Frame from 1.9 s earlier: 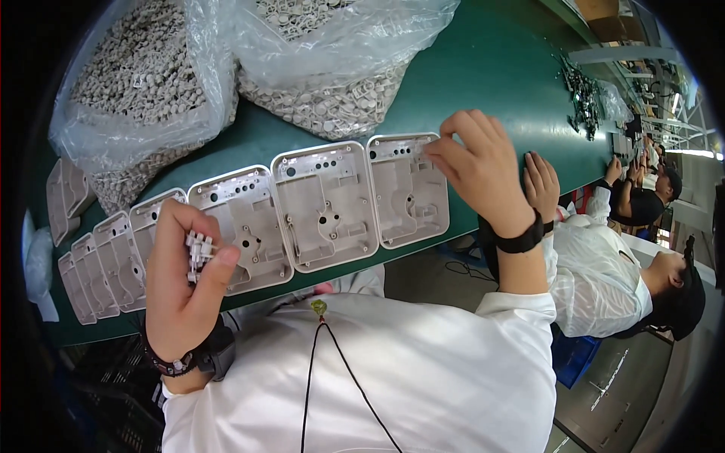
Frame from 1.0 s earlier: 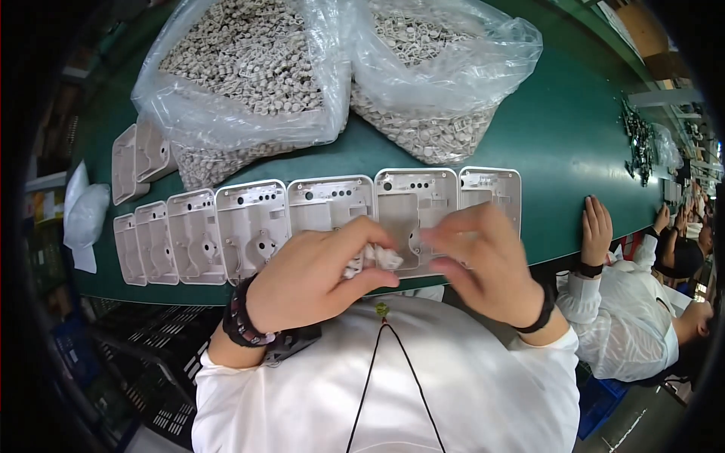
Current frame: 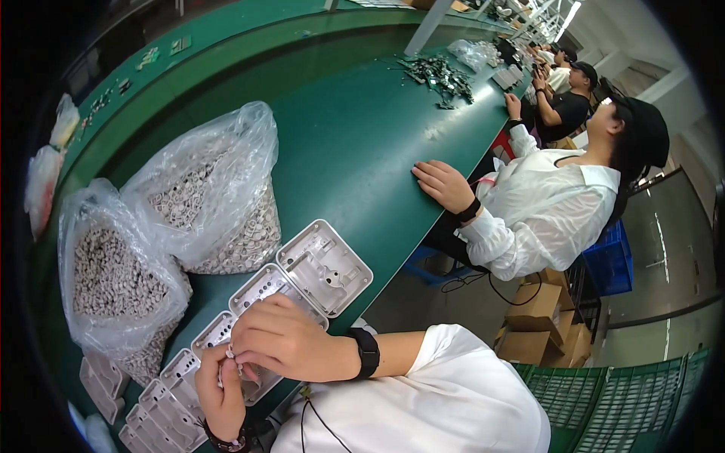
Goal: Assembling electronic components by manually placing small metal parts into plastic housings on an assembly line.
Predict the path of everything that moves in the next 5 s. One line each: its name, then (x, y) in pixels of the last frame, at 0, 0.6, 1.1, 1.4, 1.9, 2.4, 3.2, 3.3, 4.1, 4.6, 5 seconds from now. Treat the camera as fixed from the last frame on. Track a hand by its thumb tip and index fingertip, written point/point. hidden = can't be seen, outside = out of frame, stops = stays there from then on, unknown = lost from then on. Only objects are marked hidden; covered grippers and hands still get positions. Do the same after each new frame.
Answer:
handful of small white plastic buttons: (230, 362) (217, 384) (212, 403) (206, 394) (218, 401) (214, 397) (212, 410) (209, 417) (206, 420) (217, 410) (223, 397)
left hand: (228, 359)/(236, 359) (230, 374)/(217, 373) (232, 392)/(209, 391) (225, 383)/(203, 379) (227, 394)/(216, 385) (224, 389)/(219, 379) (225, 404)/(217, 397) (223, 410)/(208, 405) (224, 414)/(199, 409) (232, 404)/(222, 399) (228, 381)/(224, 377)
right hand: (245, 352)/(239, 346) (270, 327)/(266, 324) (276, 280)/(271, 275) (273, 282)/(270, 278) (283, 276)/(268, 279) (235, 383)/(204, 378) (223, 342)/(214, 338) (225, 328)/(219, 325) (231, 325)/(231, 318) (205, 166)/(194, 160) (212, 187)/(207, 181)

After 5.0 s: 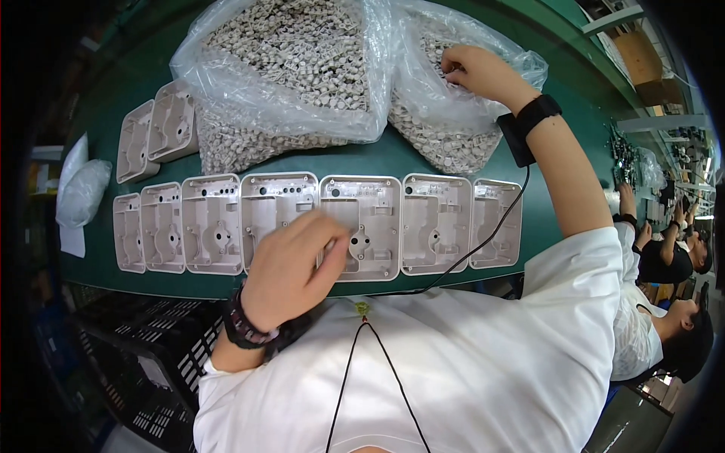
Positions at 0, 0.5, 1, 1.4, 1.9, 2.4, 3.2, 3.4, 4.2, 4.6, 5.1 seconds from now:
handful of small white plastic buttons: (321, 257) hidden hidden hidden hidden (431, 209) hidden hidden hidden (460, 235) (455, 261)
few square-framed white plastic parts: hidden (452, 59) (464, 41) (465, 41) (500, 57) (480, 209) hidden hidden (520, 188) (523, 203) (503, 223)
left hand: (345, 246)/(344, 239) (351, 197)/(342, 196) (346, 206)/(345, 200) (349, 210)/(344, 209) (423, 165)/(418, 158) (456, 212)/(445, 210) (468, 258)/(473, 240) (455, 250)/(464, 228) (502, 230)/(501, 202) (484, 228)/(478, 208) (488, 263)/(483, 245)
right hand: (449, 77)/(448, 68) (452, 50)/(452, 46) (458, 38)/(459, 39) (463, 34)/(463, 40) (499, 37)/(495, 43) (481, 217)/(480, 207) (517, 204)/(521, 195) (489, 196)/(487, 190) (527, 181)/(516, 159) (501, 212)/(506, 184) (509, 253)/(481, 201)

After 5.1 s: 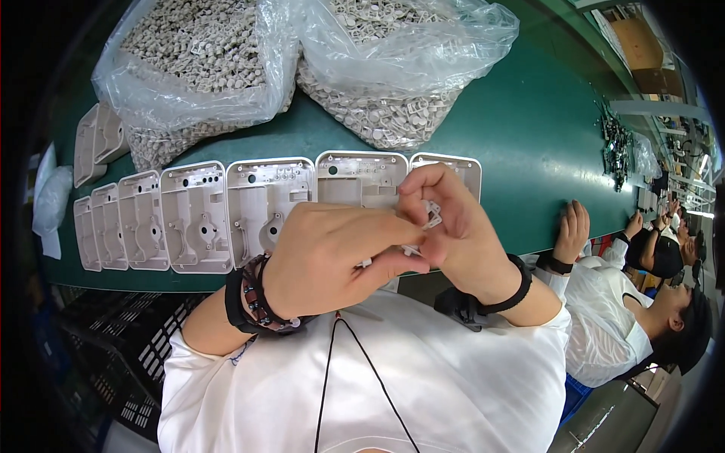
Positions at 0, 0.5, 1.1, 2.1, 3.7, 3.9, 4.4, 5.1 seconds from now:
handful of small white plastic buttons: (366, 260) (313, 251) hidden hidden hidden hidden hidden hidden
few square-framed white plastic parts: (431, 214) (357, 249) hidden hidden (214, 210) (224, 258) hidden hidden
left hand: (413, 264)/(406, 241) (371, 282)/(346, 252) (316, 247)/(321, 217) (295, 205)/(285, 182) (217, 229)/(238, 236) (208, 259)/(233, 291) (225, 260)/(228, 235) (248, 264)/(246, 233)
right hand: (429, 258)/(408, 183) (391, 253)/(378, 244) (357, 177)/(353, 171) (280, 188)/(268, 153) (222, 218)/(214, 207) (236, 248)/(214, 235) (272, 198)/(256, 186) (285, 209)/(269, 195)

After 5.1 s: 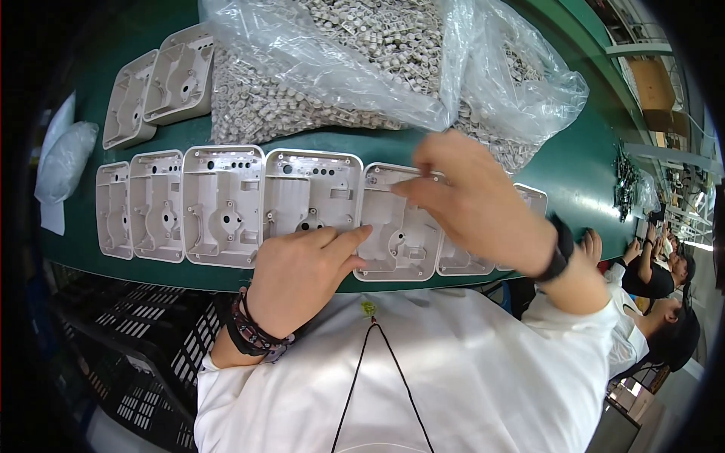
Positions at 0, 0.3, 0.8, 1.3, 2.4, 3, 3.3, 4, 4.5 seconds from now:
white plastic housing: (530, 210) (530, 210) (540, 224) (603, 223) (642, 250) stops
white plastic housing: (464, 247) (464, 247) (471, 225) (545, 218) (587, 182) stops
white plastic housing: (399, 224) (399, 224) (387, 223) (502, 226) (557, 194) stops
white plastic housing: (313, 198) (313, 198) (313, 198) (313, 198) (275, 209) (508, 222) stops
white plastic housing: (223, 206) (223, 206) (223, 206) (223, 206) (201, 206) (453, 210) stops
white plastic housing: (156, 206) (156, 206) (156, 206) (156, 206) (144, 210) (318, 204) stops
white plastic housing: (113, 211) (113, 211) (113, 211) (113, 211) (106, 209) (260, 219) stops
few square-framed white plastic parts: hidden hidden hidden hidden hidden hidden (545, 236) (485, 259) hidden
left hand: (358, 266)/(361, 234) (358, 248)/(353, 220) (378, 244)/(374, 230) (511, 254)/(496, 248) (100, 233)/(97, 236) (188, 229)/(183, 232) (372, 230)/(372, 224) (484, 261)/(472, 284) (451, 255)/(449, 230)
right hand: (425, 216)/(412, 201) (493, 234)/(509, 212) (468, 242)/(496, 206) (545, 208)/(563, 189) (355, 264)/(356, 212) (526, 232)/(526, 217) (549, 240)/(555, 200) (485, 269)/(496, 254) (501, 206)/(504, 197)

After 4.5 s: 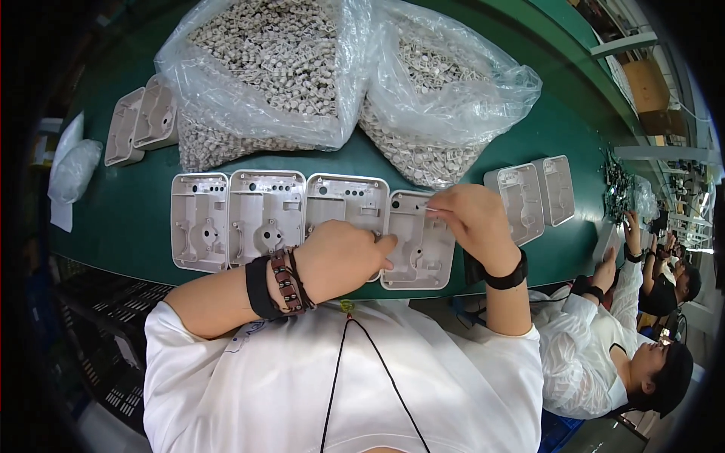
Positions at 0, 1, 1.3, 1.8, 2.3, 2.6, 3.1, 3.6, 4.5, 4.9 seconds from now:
handful of small white plastic buttons: hidden (328, 239) (320, 233) hidden hidden hidden hidden (261, 225) (262, 226) (276, 211)
left hand: (386, 267)/(387, 242) (331, 192)/(371, 188) (324, 187)/(368, 186) (353, 222)/(352, 241) (362, 267)/(355, 260) (353, 253)/(347, 243) (250, 190)/(256, 204) (200, 171)/(296, 168) (281, 212)/(295, 196) (278, 217)/(280, 198)
right hand: (435, 216)/(435, 206) (348, 240)/(336, 218) (353, 227)/(345, 211) (365, 246)/(362, 230) (375, 271)/(376, 257) (401, 251)/(406, 243) (417, 220)/(419, 215) (377, 242)/(358, 210) (328, 220)/(313, 212) (290, 226)/(281, 215)

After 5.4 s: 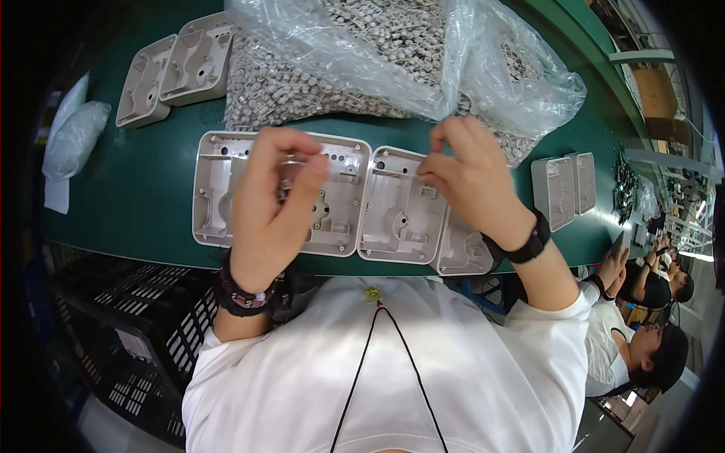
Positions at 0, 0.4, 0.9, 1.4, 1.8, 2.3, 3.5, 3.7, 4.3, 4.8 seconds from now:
handful of small white plastic buttons: (285, 183) (246, 197) (303, 220) (289, 201) (223, 220) (175, 237) (202, 220) (195, 219) (178, 214) hidden
left hand: (325, 165)/(317, 153) (266, 165)/(264, 159) (205, 179)/(328, 132) (263, 293)/(295, 113) (368, 297)/(299, 129) (116, 221)/(146, 167) (127, 218)/(180, 159) (126, 220)/(177, 156) (120, 223)/(148, 174) (197, 179)/(192, 169)
right hand: (432, 177)/(435, 170) (423, 174)/(414, 170) (376, 216)/(361, 189) (330, 209)/(318, 190) (320, 187)/(309, 171) (342, 158)/(339, 150) (308, 177)/(281, 162) (235, 217)/(206, 204) (217, 208)/(195, 206) (259, 141)/(255, 136)

